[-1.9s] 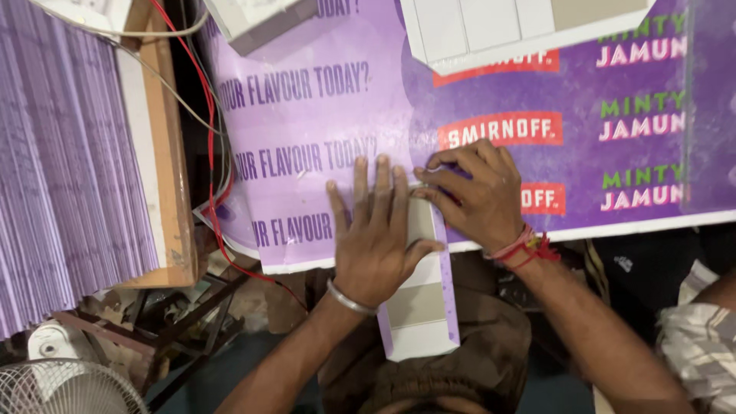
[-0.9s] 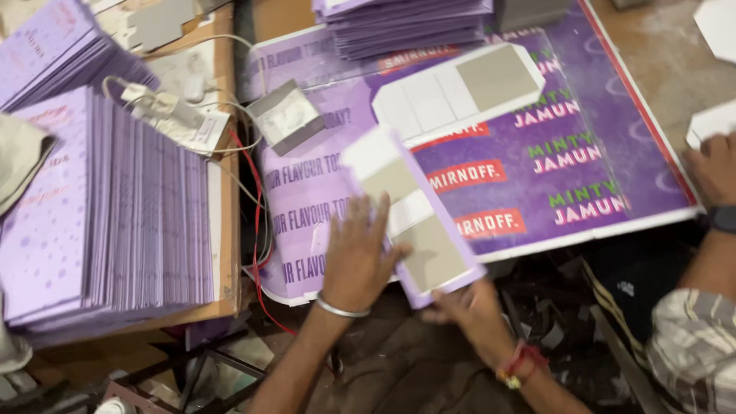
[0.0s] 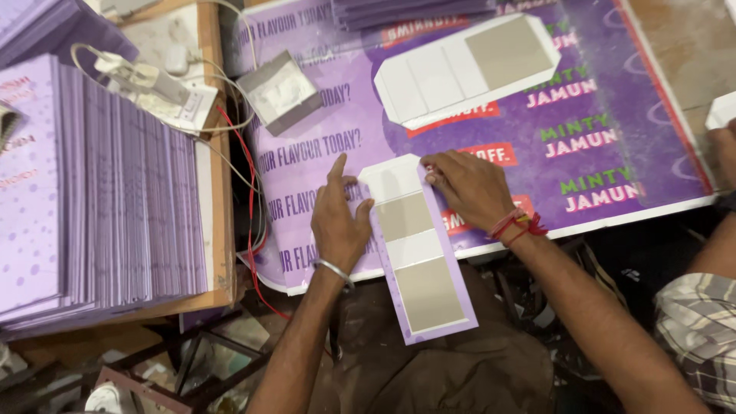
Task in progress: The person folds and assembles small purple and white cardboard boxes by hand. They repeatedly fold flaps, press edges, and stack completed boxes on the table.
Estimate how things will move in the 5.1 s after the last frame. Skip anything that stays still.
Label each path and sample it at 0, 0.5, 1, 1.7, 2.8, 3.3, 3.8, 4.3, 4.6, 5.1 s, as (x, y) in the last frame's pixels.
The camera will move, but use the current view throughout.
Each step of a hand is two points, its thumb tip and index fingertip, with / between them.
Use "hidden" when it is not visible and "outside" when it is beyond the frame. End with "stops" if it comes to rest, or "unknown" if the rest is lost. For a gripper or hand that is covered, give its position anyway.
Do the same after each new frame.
purple-edged box card with two grey panels: (415, 247) (403, 226) (394, 231) (381, 251) (444, 221) (412, 70) outside hidden hidden hidden
purple-edged box card with one grey panel: (467, 69) (467, 69) (467, 69) (467, 69) (467, 69) (467, 69) (467, 69) (449, 217) (446, 241) (410, 213)
left hand: (371, 204)/(343, 155) (366, 193)/(356, 139) (378, 197)/(352, 171) (385, 209)/(369, 186) (394, 265)/(382, 227) (356, 211)/(349, 190) (349, 209)/(343, 186) (337, 217)/(318, 198) (398, 241)/(374, 203) (369, 221)/(373, 186)
right hand: (428, 176)/(428, 162) (416, 174)/(420, 151) (406, 185)/(408, 145) (404, 199)/(395, 190) (471, 214)/(460, 198) unknown

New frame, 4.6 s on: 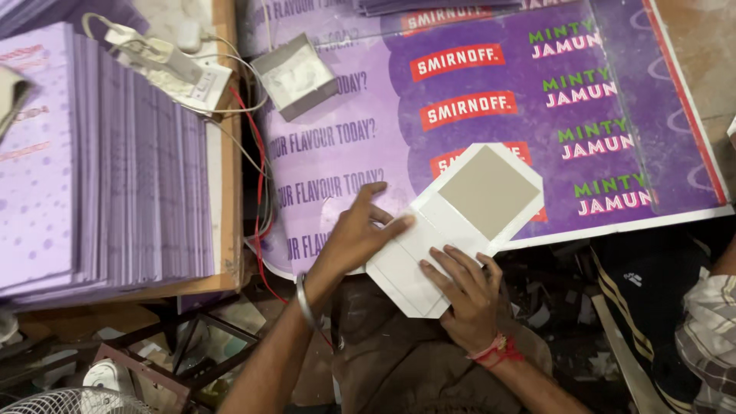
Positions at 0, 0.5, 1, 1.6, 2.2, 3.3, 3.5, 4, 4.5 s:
purple-edged box card with one grey panel: (454, 229) (419, 200) (414, 200) (423, 188) (439, 212) (412, 201) (409, 208) (404, 201) (412, 215)
left hand: (406, 227)/(383, 191) (378, 208)/(382, 174) (367, 204)/(368, 196) (450, 209)/(395, 170) (421, 261)/(389, 236) (389, 198)/(387, 172) (373, 216)/(362, 191) (388, 213)/(368, 193) (428, 235)/(365, 195)
right hand: (448, 295)/(423, 261) (427, 237)/(423, 154) (431, 198)/(428, 167) (436, 191)/(439, 171) (454, 213)/(458, 179) (424, 205)/(413, 157) (424, 209)/(419, 178) (422, 205)/(419, 186) (433, 200)/(425, 191)

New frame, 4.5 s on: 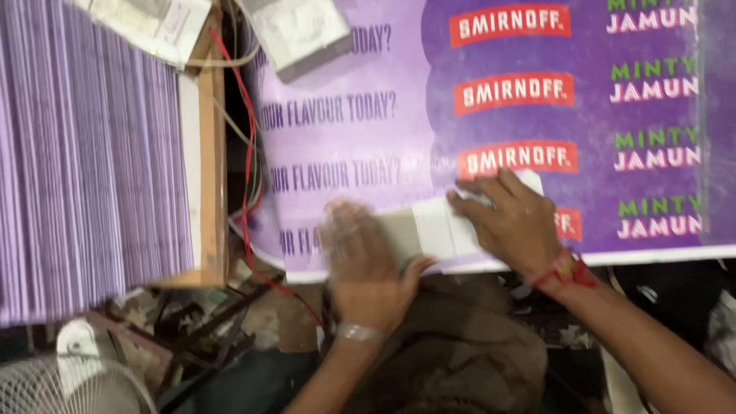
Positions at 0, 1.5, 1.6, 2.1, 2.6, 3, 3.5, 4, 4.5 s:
purple-edged box card with one grey panel: (431, 230) (468, 204) (467, 202) (466, 204) (459, 210) (462, 217) (474, 230) (458, 217) (450, 225)
left hand: (447, 256)/(374, 196) (435, 136)/(428, 86) (435, 142)/(431, 77) (433, 141)/(443, 60) (428, 143)/(451, 72) (432, 152)/(454, 91) (462, 166)/(406, 134) (419, 162)/(410, 124) (450, 171)/(432, 138)
right hand: (457, 207)/(449, 196) (503, 169)/(517, 113) (503, 169)/(519, 110) (503, 169)/(513, 105) (494, 173)/(504, 113) (493, 174)/(507, 113) (502, 190)/(526, 133) (488, 167)/(486, 110) (478, 174)/(473, 143)

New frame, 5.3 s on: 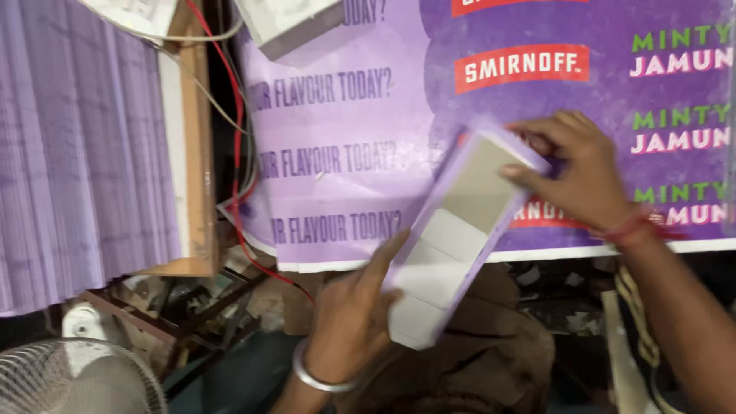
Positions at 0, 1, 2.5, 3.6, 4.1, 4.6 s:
purple-edged box card with one grey panel: (462, 230) (454, 247) (435, 273) (500, 283) hidden hidden
left hand: (396, 285)/(399, 226) (417, 203)/(394, 116) (421, 197)/(414, 168) (455, 296)/(446, 260) (385, 185)/(377, 166) (376, 178)/(369, 163)
right hand: (512, 172)/(520, 142) (485, 199)/(509, 149) (470, 214)/(479, 172) (526, 268)/(534, 239) unknown

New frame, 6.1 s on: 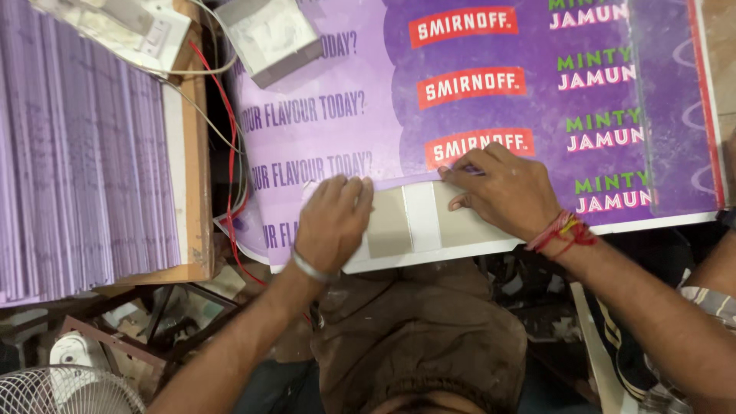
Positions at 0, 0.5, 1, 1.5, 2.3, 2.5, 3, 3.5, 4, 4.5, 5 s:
purple-edged box card with two grey panels: (421, 219) (422, 225) (424, 225) (428, 249) (400, 222) (392, 227) (399, 222) (419, 212) (412, 204) stops
left hand: (370, 212)/(363, 189) (434, 240)/(378, 183) (405, 303)/(393, 279) (383, 310)/(372, 294) (370, 223)/(365, 197) (385, 244)/(332, 211) (370, 239)/(332, 210) (404, 223)/(396, 187) (379, 171)/(363, 87) (378, 174)/(360, 89) (377, 178)/(355, 98)
right hand: (451, 211)/(445, 184) (457, 201)/(443, 188) (434, 230)/(436, 175) (464, 283)/(472, 240) (427, 213)/(429, 189) (425, 210)/(426, 193) (434, 198)/(436, 183) (460, 215)/(457, 208) (435, 152)/(439, 113) (433, 153)/(436, 113) (431, 152)/(435, 109)

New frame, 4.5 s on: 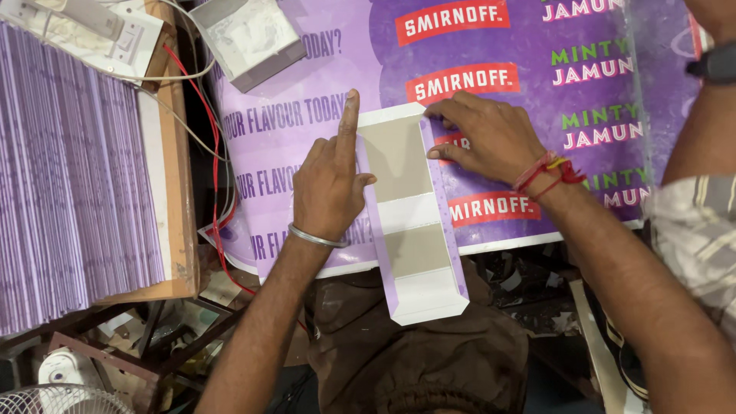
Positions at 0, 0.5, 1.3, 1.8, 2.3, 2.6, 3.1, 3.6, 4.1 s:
purple-edged box card with two grey panels: (408, 214) (406, 219) (410, 220) (414, 215) (401, 236) (403, 245) (408, 242) (417, 206) (400, 224)
left hand: (372, 182)/(348, 94) (370, 186)/(343, 106) (354, 166)/(341, 73) (387, 181)/(334, 130) (369, 189)/(354, 151) (375, 194)/(363, 167) (367, 209)/(329, 172) (336, 252)/(348, 198) (400, 254)/(378, 204)
right hand: (430, 158)/(432, 114) (427, 156)/(431, 109) (430, 157)/(442, 121) (440, 161)/(441, 125) (417, 180)/(414, 134) (411, 185)/(413, 168) (415, 173)/(421, 150) (482, 147)/(483, 128) (415, 413)/(413, 404)

